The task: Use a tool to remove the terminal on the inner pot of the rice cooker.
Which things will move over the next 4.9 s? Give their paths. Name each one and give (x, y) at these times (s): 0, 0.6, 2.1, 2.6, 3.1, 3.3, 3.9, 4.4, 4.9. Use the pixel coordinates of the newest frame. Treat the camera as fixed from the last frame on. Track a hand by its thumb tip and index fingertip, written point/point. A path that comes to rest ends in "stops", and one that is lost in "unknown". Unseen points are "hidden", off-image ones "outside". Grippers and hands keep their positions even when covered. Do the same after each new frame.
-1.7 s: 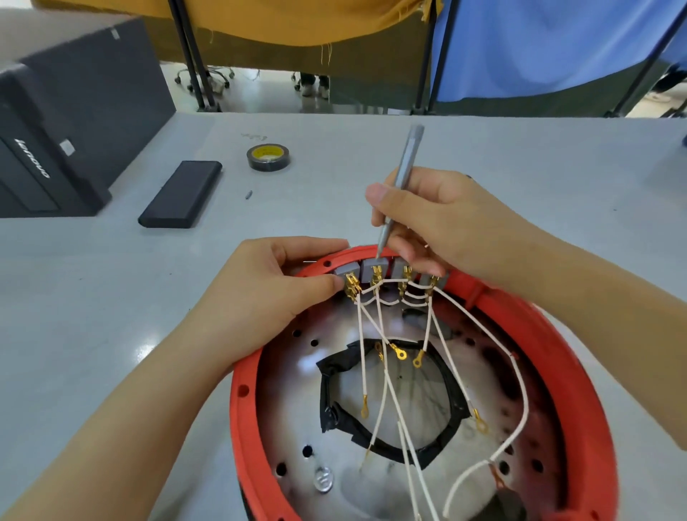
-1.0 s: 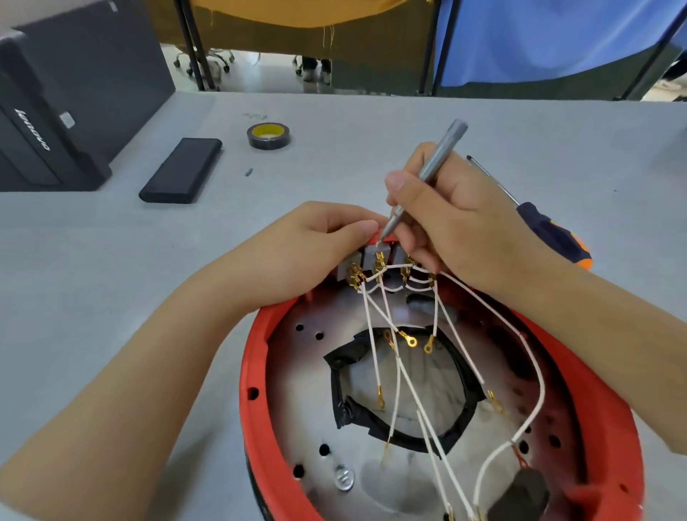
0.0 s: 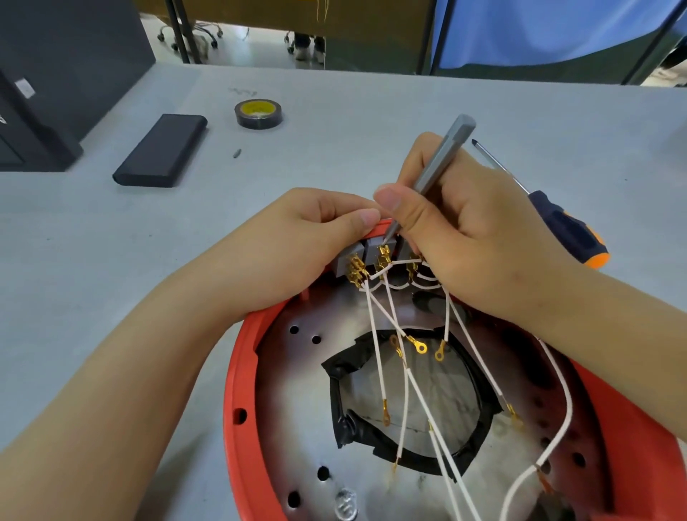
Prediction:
silver precision screwdriver: (428, 178) (417, 167) (425, 169) (422, 167) (415, 171) (422, 166) (416, 168) (393, 171) (411, 165)
right hand: (375, 184)/(397, 204) (373, 161)/(389, 192) (382, 166)/(392, 200) (379, 157)/(387, 192) (375, 161)/(386, 197) (381, 160)/(389, 195) (374, 160)/(386, 196) (354, 154)/(377, 191) (373, 157)/(386, 190)

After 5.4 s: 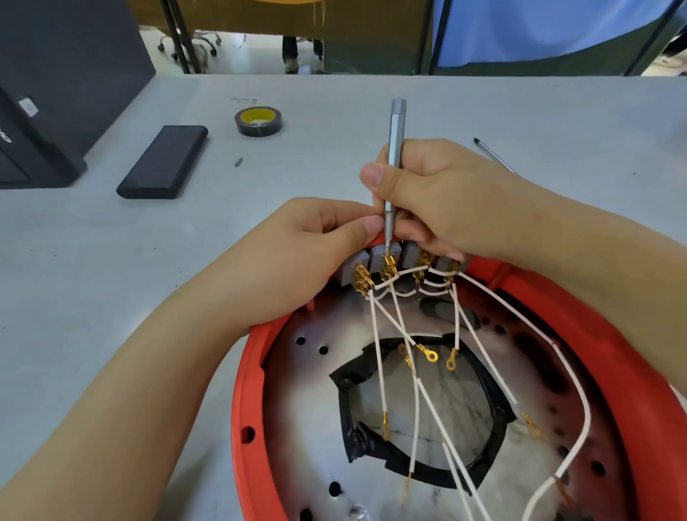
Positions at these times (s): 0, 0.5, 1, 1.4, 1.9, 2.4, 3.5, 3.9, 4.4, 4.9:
silver precision screwdriver: (393, 173) (441, 174) (439, 177) (449, 190) (445, 189) (406, 172) (441, 179) (435, 176) stops
right hand: (355, 157)/(378, 196) (400, 162)/(410, 197) (393, 178)/(409, 204) (396, 196)/(419, 221) (395, 188)/(417, 216) (366, 168)/(385, 202) (400, 169)/(408, 204) (393, 164)/(404, 200) (390, 172)/(404, 204) (394, 168)/(405, 203)

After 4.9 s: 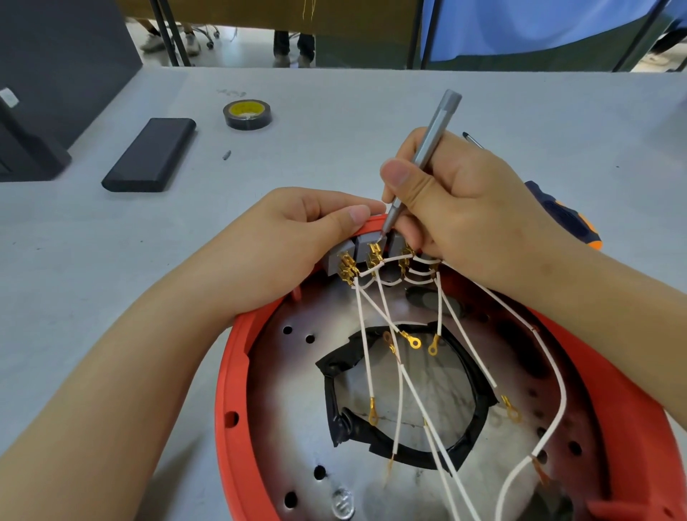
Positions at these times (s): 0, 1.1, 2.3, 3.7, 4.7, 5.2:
silver precision screwdriver: (418, 165) (405, 162) (391, 161) (405, 159) (403, 161) (388, 163)
right hand: (378, 158)/(389, 192) (368, 149)/(378, 187) (351, 153)/(366, 188) (368, 146)/(374, 184) (360, 146)/(373, 183) (349, 148)/(366, 189)

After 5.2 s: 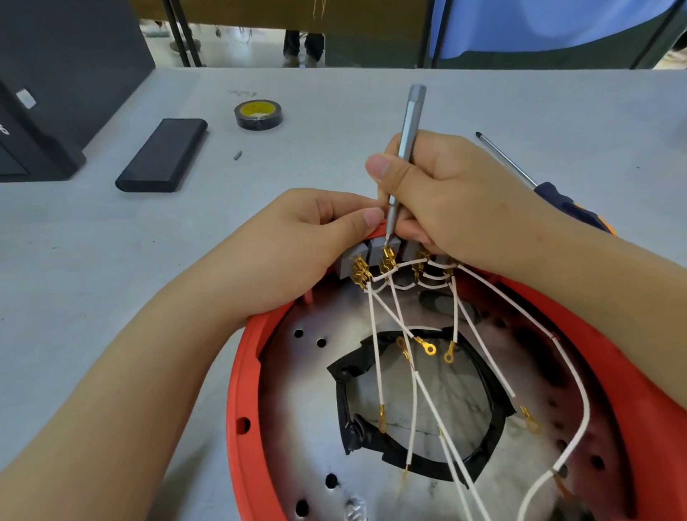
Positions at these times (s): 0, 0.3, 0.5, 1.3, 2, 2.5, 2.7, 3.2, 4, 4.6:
silver precision screwdriver: (403, 164) (405, 163) (416, 161) (402, 162) (409, 162) (413, 163) (418, 162) (411, 162) (420, 162) (430, 159)
right hand: (363, 149)/(380, 191) (361, 156)/(380, 192) (375, 157)/(385, 192) (359, 157)/(380, 191) (367, 150)/(384, 187) (370, 150)/(388, 184) (376, 151)/(390, 187) (370, 147)/(388, 191) (379, 148)/(393, 191) (389, 149)/(397, 188)

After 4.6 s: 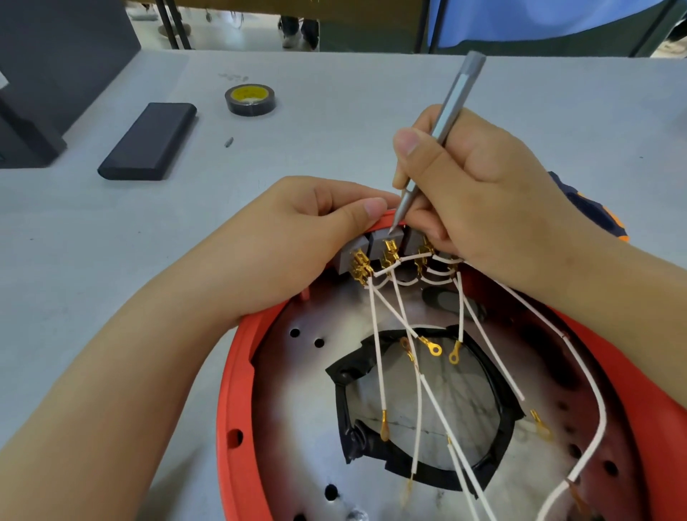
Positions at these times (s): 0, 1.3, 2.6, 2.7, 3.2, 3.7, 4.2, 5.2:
silver precision screwdriver: (435, 142) (428, 146) (449, 139) (470, 163) (475, 202) (474, 202) (456, 182) (424, 153)
left hand: (383, 204)/(415, 212) (390, 204)/(424, 224) (380, 204)/(410, 214) (370, 201)/(400, 208) (364, 204)/(391, 207) (372, 202)/(398, 199) (365, 206)/(392, 204) (369, 204)/(398, 207)
right hand: (391, 130)/(399, 173) (380, 135)/(396, 178) (388, 159)/(411, 176) (405, 182)/(419, 200) (396, 173)/(465, 202) (398, 188)/(451, 208) (397, 180)/(434, 192) (380, 121)/(406, 161)

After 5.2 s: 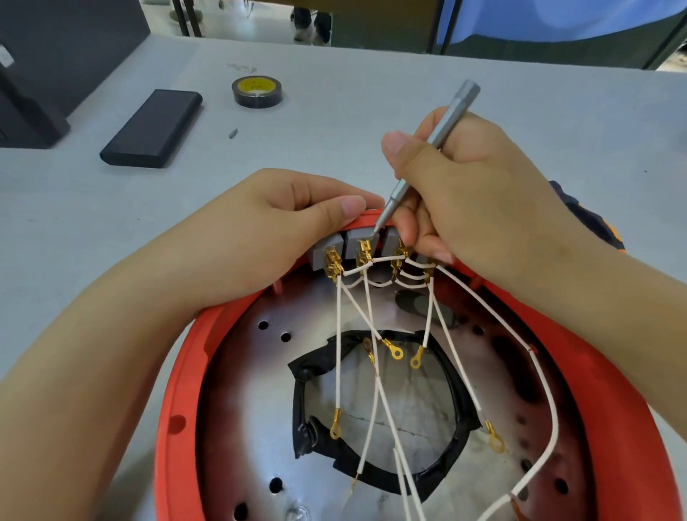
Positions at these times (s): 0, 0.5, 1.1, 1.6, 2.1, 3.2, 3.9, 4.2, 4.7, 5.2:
silver precision screwdriver: (425, 157) (419, 154) (413, 155) (425, 154) (416, 155) (380, 143) (376, 145) (378, 146) (377, 149) (389, 145)
right hand: (383, 122)/(406, 164) (382, 120)/(401, 157) (384, 135)/(392, 167) (387, 122)/(405, 160) (381, 133)/(397, 167) (335, 114)/(360, 153) (335, 116)/(364, 161) (341, 132)/(376, 156) (332, 163)/(371, 165) (348, 146)/(383, 159)

